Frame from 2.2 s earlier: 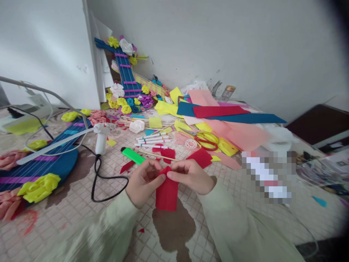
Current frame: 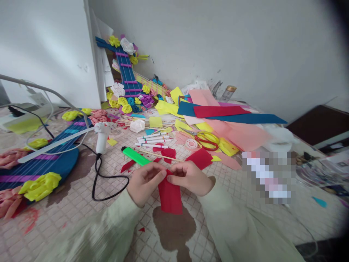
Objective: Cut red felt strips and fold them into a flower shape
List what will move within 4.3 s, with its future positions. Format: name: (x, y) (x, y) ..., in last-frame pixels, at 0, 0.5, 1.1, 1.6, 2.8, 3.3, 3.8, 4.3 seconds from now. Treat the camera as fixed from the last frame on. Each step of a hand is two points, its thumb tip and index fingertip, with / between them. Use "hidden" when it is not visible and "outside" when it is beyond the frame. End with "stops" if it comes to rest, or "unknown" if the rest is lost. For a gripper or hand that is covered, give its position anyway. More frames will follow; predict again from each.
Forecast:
red felt strip: (170, 194) (170, 195) (169, 197) (171, 195) (172, 187) (169, 187) (169, 185) (168, 179)
left hand: (168, 173)/(166, 173) (170, 174)/(167, 177) (167, 172)/(166, 176) (168, 173)/(166, 176) (165, 171)/(164, 176) (167, 174)/(167, 178) (167, 175)/(168, 179) (169, 177)/(163, 183)
right hand: (168, 179)/(170, 180) (168, 181)/(168, 183) (167, 182)/(169, 184) (168, 179)/(171, 182) (171, 171)/(174, 174) (169, 171)/(168, 173) (170, 169)/(168, 171) (171, 166)/(171, 166)

